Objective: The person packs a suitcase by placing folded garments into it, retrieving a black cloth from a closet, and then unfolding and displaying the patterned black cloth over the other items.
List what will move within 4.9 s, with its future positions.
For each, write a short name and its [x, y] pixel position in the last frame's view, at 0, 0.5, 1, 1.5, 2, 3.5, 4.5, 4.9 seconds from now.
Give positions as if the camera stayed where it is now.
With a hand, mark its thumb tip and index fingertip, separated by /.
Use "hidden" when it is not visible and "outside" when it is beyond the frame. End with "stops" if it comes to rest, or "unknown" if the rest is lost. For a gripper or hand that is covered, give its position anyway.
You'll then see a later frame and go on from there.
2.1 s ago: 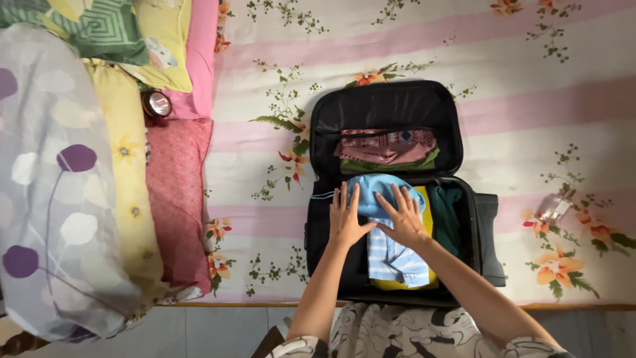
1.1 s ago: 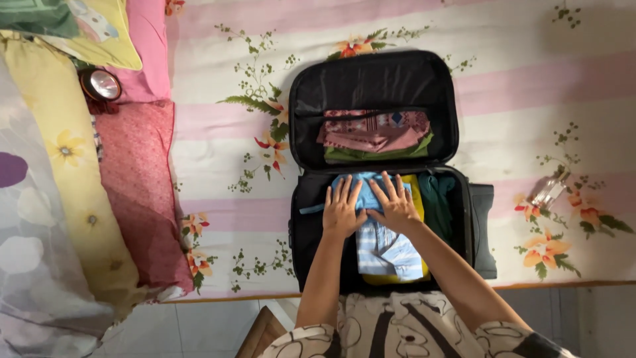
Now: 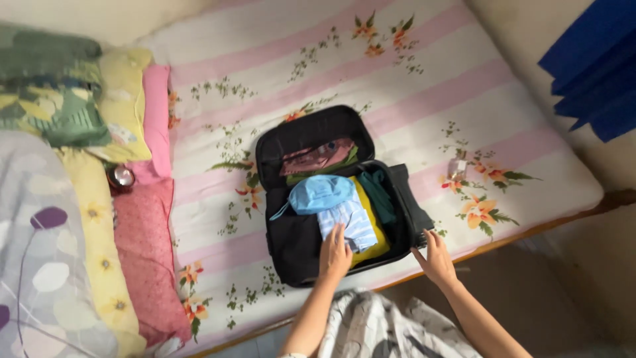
left hand: [347, 246]/[343, 223] [470, 265]/[483, 240] outside outside outside unknown
right hand: [415, 248]/[429, 229] [590, 312]/[632, 313] outside outside outside unknown

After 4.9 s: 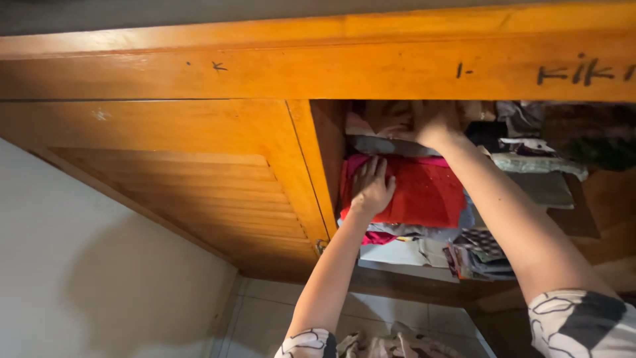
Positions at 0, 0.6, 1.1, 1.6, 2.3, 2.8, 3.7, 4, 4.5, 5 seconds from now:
patterned black scarf: [481, 240] [481, 240] [481, 240] [481, 240] [481, 240] [481, 240] [481, 240] [481, 240] [481, 240] [497, 241]
folded brown garment: [407, 117] [450, 105] [425, 107] [421, 112] [440, 113] [424, 120] stops
left hand: [393, 178]/[383, 159] [397, 173]/[390, 150] [380, 131]/[389, 125] [391, 100]/[363, 90] [401, 104]/[357, 99] [485, 258]/[501, 239] [457, 305]/[448, 278] [449, 299]/[442, 274] [443, 293]/[436, 271] unknown
right hand: [392, 132]/[412, 86] [474, 76]/[462, 73] [449, 152]/[454, 116] [424, 149]/[434, 109] [477, 151]/[497, 116] [502, 266]/[507, 245] [502, 295]/[508, 267] [485, 270]/[501, 242] [476, 258]/[492, 232] [483, 242]/[495, 231]

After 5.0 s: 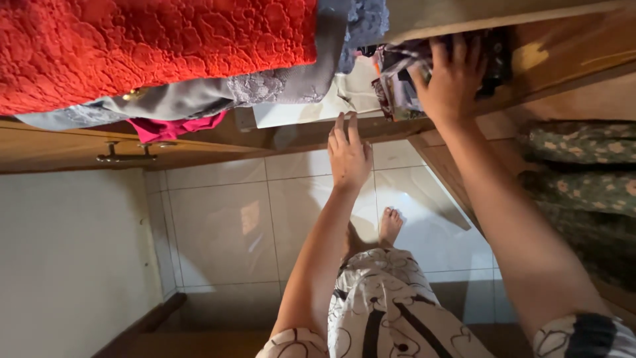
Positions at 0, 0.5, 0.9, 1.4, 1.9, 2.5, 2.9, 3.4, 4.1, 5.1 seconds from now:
patterned black scarf: [437, 60] [449, 54] [447, 60] [508, 63] outside [300, 276] [336, 208] [352, 203] [412, 196] [396, 225]
folded green and black garments: [417, 99] [417, 99] [417, 99] [417, 99] [417, 99] [417, 99] [417, 99] [459, 52] [465, 57] [453, 63]
right hand: [416, 65]/[436, 40] [479, 42]/[474, 38] [438, 69]/[453, 32] [532, 54]/[533, 43] [402, 178]/[377, 177] [387, 159]/[404, 134] [406, 110]/[443, 37] [440, 49]/[449, 29] [442, 48]/[454, 25] [476, 35]/[483, 23]

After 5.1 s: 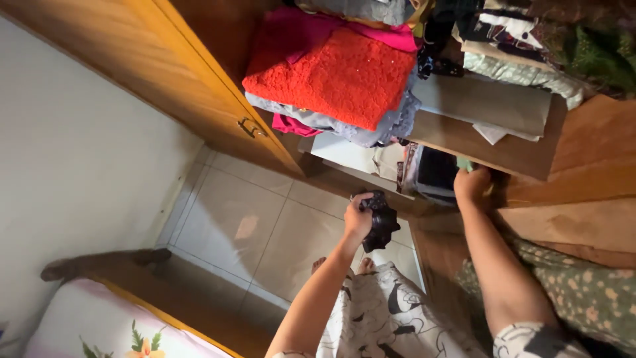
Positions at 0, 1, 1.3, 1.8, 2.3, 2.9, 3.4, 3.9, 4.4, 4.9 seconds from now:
patterned black scarf: [379, 221] hidden hidden outside outside outside outside outside outside outside
folded green and black garments: [447, 169] [273, 239] [199, 289] outside outside outside stops
left hand: [366, 210]/[370, 195] [204, 275]/[230, 254] [129, 354]/[137, 333] outside outside outside outside outside outside outside
right hand: [465, 161]/[472, 157] [255, 235]/[247, 237] [156, 302]/[159, 277] outside outside outside outside outside outside outside

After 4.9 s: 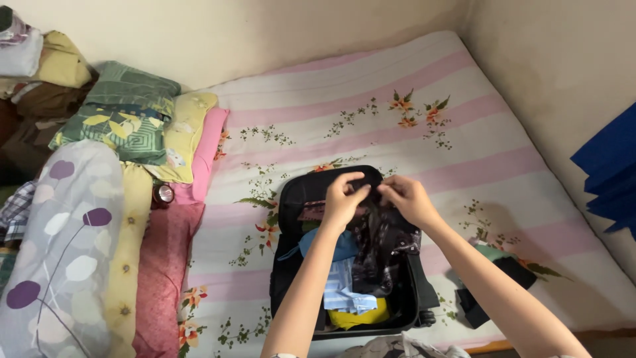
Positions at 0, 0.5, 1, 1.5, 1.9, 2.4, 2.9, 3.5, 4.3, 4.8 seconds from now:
patterned black scarf: [381, 239] [357, 244] [355, 237] [378, 201] [352, 195] [354, 236] [371, 214] [395, 188] [361, 234] [362, 234]
left hand: [369, 188]/[363, 176] [357, 177]/[348, 167] [349, 155]/[346, 159] [316, 182]/[313, 174] [289, 180]/[287, 175] [339, 181]/[341, 163] [350, 197]/[339, 171] [308, 184]/[302, 170] [347, 171]/[345, 162] [353, 161]/[353, 164]
right hand: [381, 190]/[382, 187] [369, 181]/[365, 174] [358, 175]/[360, 162] [471, 115]/[463, 106] [497, 133]/[494, 124] [371, 188]/[363, 175] [394, 146]/[380, 138] [511, 102]/[507, 95] [383, 153]/[377, 154] [382, 155]/[377, 162]

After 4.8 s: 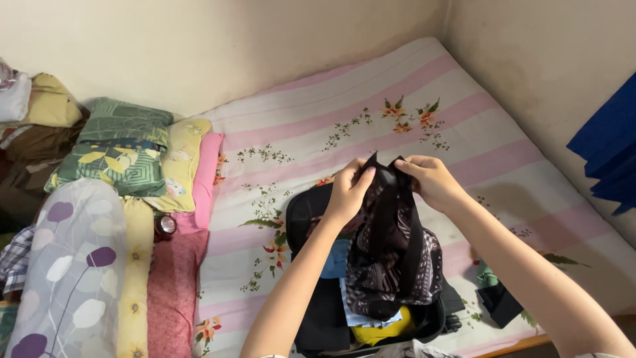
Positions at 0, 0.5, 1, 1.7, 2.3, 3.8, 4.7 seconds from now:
patterned black scarf: [392, 244] [393, 248] [398, 254] [400, 159] [387, 186] [368, 183] [362, 151]
left hand: [375, 170]/[374, 173] [394, 186]/[379, 183] [412, 219]/[399, 205] [298, 108]/[282, 107] [308, 165]/[291, 129] [339, 76]/[331, 104] [336, 17]/[338, 42]
right hand: [401, 161]/[396, 169] [403, 168]/[397, 175] [420, 166]/[417, 162] outside [545, 97]/[548, 88] [419, 194]/[418, 193] [391, 212]/[394, 196]

